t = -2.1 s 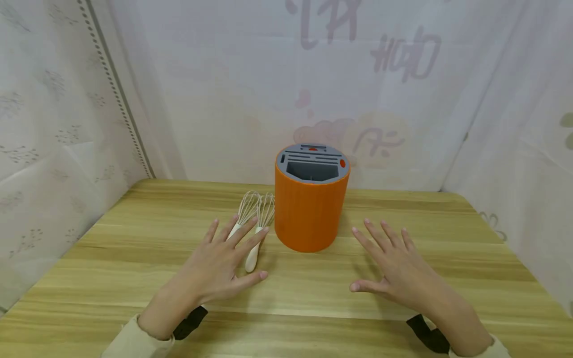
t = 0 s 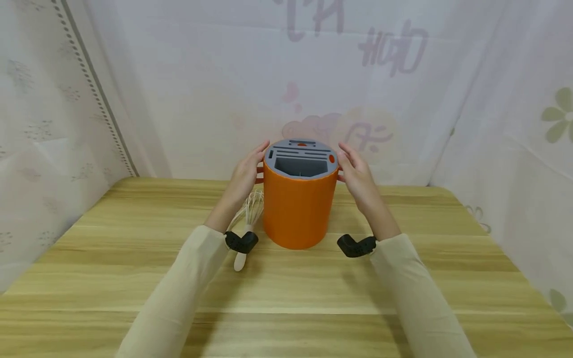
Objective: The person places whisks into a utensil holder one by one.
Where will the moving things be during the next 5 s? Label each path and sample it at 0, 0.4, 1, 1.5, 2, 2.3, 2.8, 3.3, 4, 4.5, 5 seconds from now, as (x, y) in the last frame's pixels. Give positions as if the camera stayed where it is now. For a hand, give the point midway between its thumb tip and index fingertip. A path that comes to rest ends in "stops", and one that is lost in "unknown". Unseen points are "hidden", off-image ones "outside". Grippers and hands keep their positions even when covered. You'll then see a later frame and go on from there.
orange utensil holder with gray top: (300, 195) (300, 195) (298, 196) (299, 198) (301, 204) (301, 207) (303, 211) (305, 213) (309, 219) (311, 224) (313, 228)
left hand: (258, 144) (261, 145) (261, 147) (260, 150) (260, 156) (261, 158) (261, 163) (263, 165) (265, 170) (266, 175) (269, 179)
right hand: (333, 146) (330, 151) (329, 152) (330, 154) (332, 158) (334, 161) (337, 165) (340, 168) (347, 174) (350, 178) (353, 183)

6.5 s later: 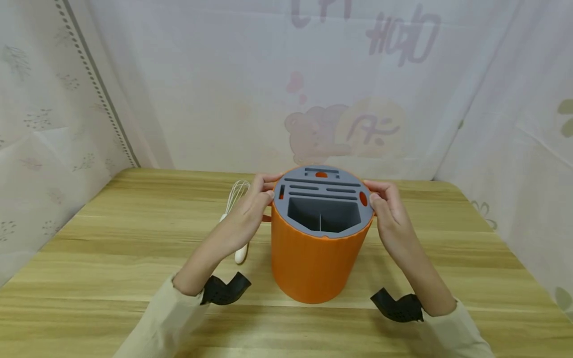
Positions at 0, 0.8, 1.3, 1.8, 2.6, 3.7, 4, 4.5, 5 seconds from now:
left hand: (271, 183) (270, 185) (270, 187) (270, 186) (253, 183) (225, 182) (227, 188) (231, 198) (234, 206)

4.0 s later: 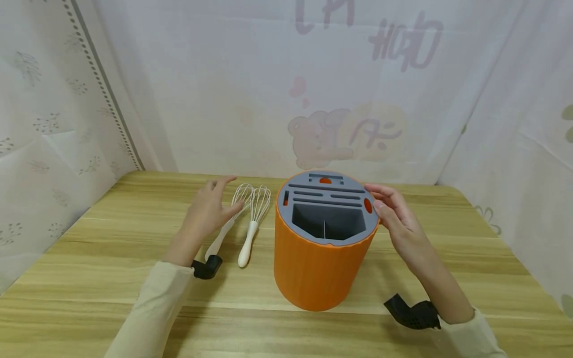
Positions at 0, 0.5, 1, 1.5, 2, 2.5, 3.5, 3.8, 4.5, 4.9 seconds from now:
white whisk: (233, 216) (233, 216) (233, 214) (233, 214) (233, 213) (233, 206) (225, 166) (222, 158) (210, 148) (210, 154)
left hand: (231, 191) (234, 201) (237, 209) (228, 210) (227, 208) (225, 201) (208, 155) (201, 148) (185, 133) (186, 141)

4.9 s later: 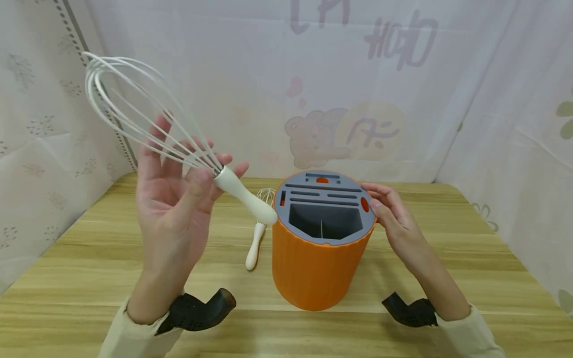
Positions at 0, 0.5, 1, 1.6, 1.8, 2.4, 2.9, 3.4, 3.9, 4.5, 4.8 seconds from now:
white whisk: (197, 157) (231, 174) (254, 186) (258, 196) (260, 198) (276, 200) (294, 205) (303, 212) (307, 215) stops
left hand: (180, 143) (212, 159) (234, 168) (228, 172) (237, 178) (251, 185) (279, 188) (295, 202) stops

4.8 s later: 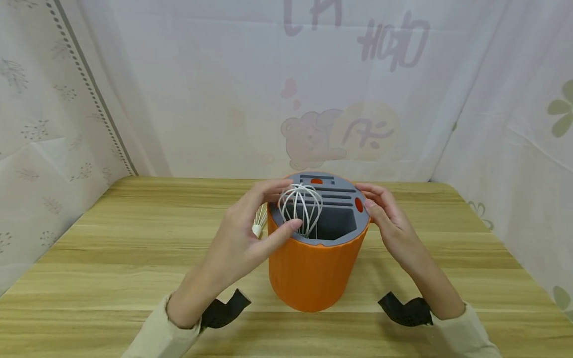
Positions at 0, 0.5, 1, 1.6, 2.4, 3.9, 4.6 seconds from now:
white whisk: (258, 225) (258, 225) (258, 225) (258, 225) (257, 224) (246, 194) (228, 157)
left hand: (288, 206) (276, 199) (242, 173) (256, 213) (254, 229) (242, 194) (227, 163)

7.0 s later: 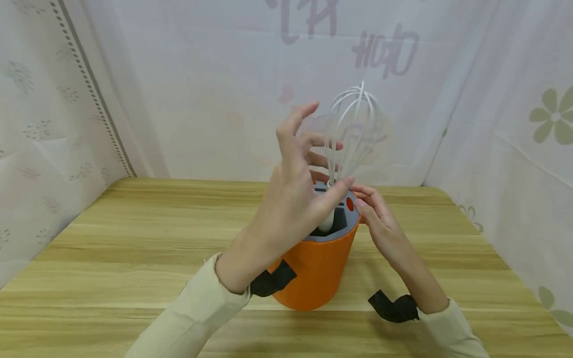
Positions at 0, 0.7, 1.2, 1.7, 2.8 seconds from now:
white whisk: (341, 169) (342, 188) (347, 193) (342, 204) (328, 215)
left hand: (329, 144) (357, 152) (357, 171) (351, 190) (328, 201)

